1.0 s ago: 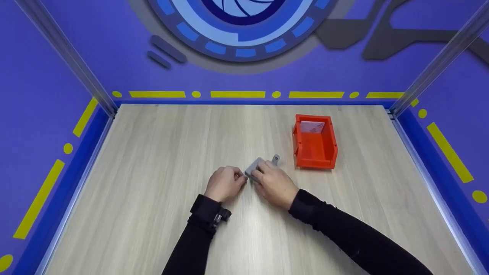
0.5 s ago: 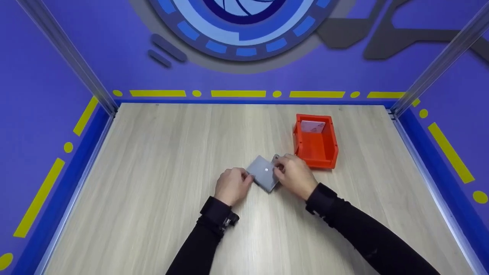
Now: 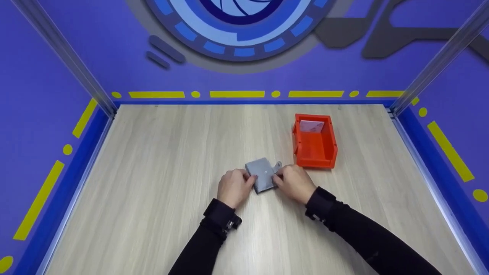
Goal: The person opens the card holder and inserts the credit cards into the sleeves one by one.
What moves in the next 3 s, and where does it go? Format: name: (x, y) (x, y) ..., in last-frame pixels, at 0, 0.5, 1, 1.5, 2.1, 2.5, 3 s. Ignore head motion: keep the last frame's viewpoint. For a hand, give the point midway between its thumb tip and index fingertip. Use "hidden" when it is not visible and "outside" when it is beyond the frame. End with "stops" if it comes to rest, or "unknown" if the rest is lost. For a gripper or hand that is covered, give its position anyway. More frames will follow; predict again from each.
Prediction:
right hand: (277, 182) (276, 183) (286, 174) (285, 175) (271, 175) (269, 178) (268, 178)

